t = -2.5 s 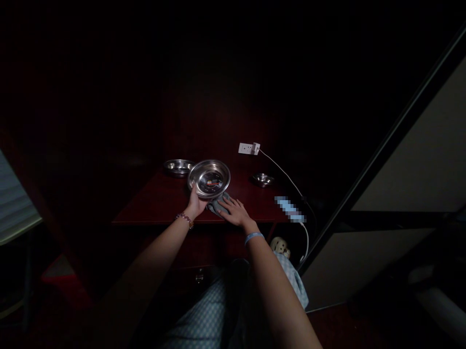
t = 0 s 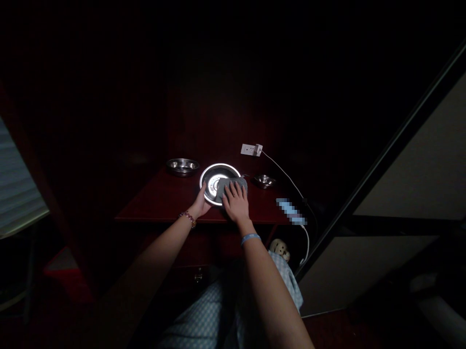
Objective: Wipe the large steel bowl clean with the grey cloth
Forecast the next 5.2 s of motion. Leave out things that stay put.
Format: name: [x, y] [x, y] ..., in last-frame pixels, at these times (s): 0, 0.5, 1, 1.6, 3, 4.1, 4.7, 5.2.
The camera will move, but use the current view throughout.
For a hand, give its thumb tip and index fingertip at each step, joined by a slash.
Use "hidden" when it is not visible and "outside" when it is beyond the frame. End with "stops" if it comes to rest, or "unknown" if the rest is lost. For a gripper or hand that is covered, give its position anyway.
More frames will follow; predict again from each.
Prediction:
large steel bowl: [220, 184] [222, 184] [224, 186] [214, 181] [221, 184] [225, 181] [227, 182] [231, 188]
grey cloth: [230, 188] [221, 199] [214, 200] [213, 197] [228, 196] hidden [230, 199] [243, 198]
left hand: [206, 182]/[218, 182] [208, 183]/[218, 183] [210, 182]/[219, 184] [200, 181]/[213, 182] [208, 181]/[218, 180] [212, 183]/[221, 182] [212, 182]/[220, 181] [222, 186]/[221, 185]
right hand: [222, 195]/[224, 186] [211, 202]/[215, 194] [203, 208]/[208, 192] [214, 207]/[207, 195] [227, 196]/[240, 191] unknown

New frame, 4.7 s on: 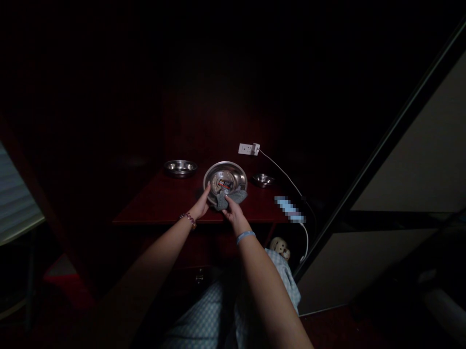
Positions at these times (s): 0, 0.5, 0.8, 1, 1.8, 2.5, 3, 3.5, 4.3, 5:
large steel bowl: [225, 182] [229, 188] [234, 187] [235, 188] [233, 188] stops
grey cloth: [229, 199] [242, 197] stops
left hand: [210, 183]/[217, 181] [219, 187]/[219, 186] [210, 183]/[209, 185] [210, 183]/[209, 188] [213, 184]/[211, 189] stops
right hand: [224, 196]/[225, 195] [236, 194]/[238, 195] [241, 197]/[241, 198] stops

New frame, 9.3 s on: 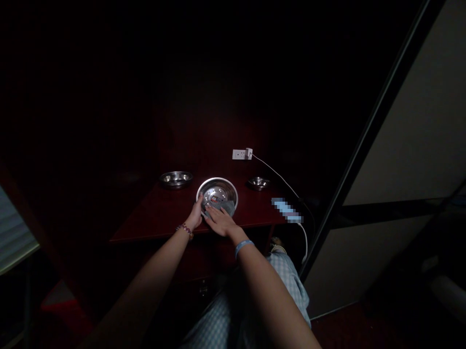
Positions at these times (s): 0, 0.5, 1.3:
grey cloth: [219, 208] [222, 209] [232, 204]
right hand: [205, 217]/[204, 207] [210, 224]/[210, 212] [218, 219]/[217, 214]

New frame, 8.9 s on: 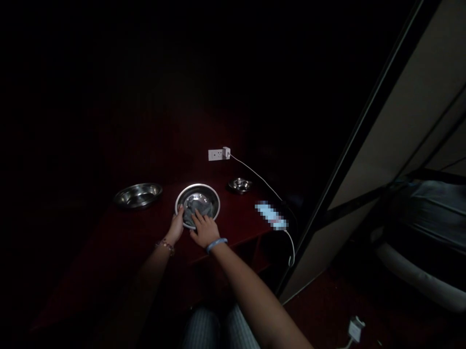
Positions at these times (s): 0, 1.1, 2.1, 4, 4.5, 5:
grey cloth: [197, 212] [215, 204] [226, 217] [222, 205] [217, 213] [213, 213]
left hand: [185, 204]/[187, 203] [181, 213]/[181, 210] [187, 212]/[189, 211] [189, 210]/[191, 210] [185, 209]/[188, 210] [182, 210]/[185, 208]
right hand: [190, 232]/[191, 215] [210, 214]/[213, 202] [224, 207]/[223, 206] [216, 202]/[214, 205] [221, 204]/[217, 195] [214, 205]/[219, 196]

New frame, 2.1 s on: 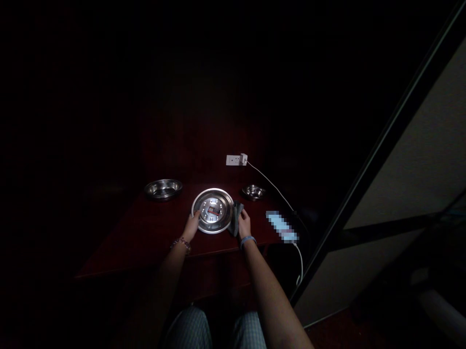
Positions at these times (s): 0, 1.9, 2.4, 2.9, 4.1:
grey cloth: [236, 219] [233, 208] [227, 214] [224, 214] [227, 210]
right hand: [235, 209]/[234, 209] [228, 204]/[226, 206] [232, 206]/[229, 197] [226, 206]/[232, 198] [221, 207]/[223, 202]

